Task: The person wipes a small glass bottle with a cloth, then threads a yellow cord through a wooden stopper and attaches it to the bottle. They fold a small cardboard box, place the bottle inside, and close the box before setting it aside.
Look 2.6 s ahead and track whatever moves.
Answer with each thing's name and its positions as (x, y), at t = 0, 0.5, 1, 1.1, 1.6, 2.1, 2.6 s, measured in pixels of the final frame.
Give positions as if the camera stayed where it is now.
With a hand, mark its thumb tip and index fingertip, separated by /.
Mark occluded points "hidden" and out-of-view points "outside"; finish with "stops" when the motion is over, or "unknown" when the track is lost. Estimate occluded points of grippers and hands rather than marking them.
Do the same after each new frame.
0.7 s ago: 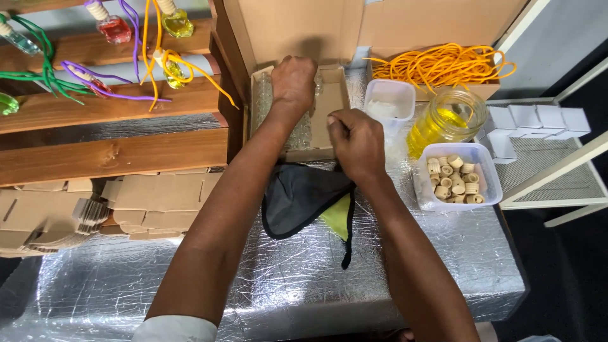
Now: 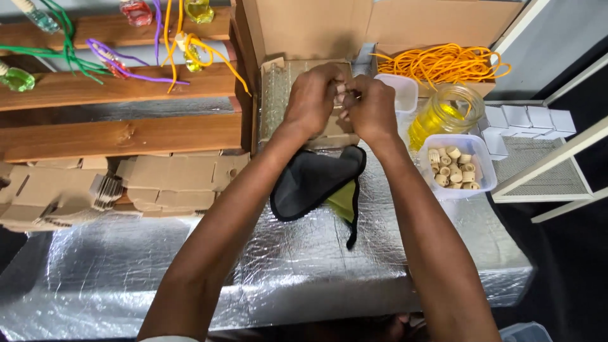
small clear glass bottle: (340, 92) (309, 174) (315, 163) hidden hidden hidden hidden
dark grey and lime green cloth: (319, 184) (319, 184) (334, 187) (333, 181) (313, 167) (312, 172) (315, 163)
left hand: (328, 91)/(338, 83) (312, 179)/(311, 166) (318, 171)/(320, 160) (326, 175)/(329, 159) (321, 167)/(320, 154) (313, 174)/(315, 160) (317, 174)/(314, 169)
right hand: (349, 97)/(341, 97) (337, 176)/(326, 161) (343, 158)/(346, 164) (338, 142)/(341, 147) (308, 157)/(310, 130) (314, 155)/(320, 145) (320, 147)/(319, 143)

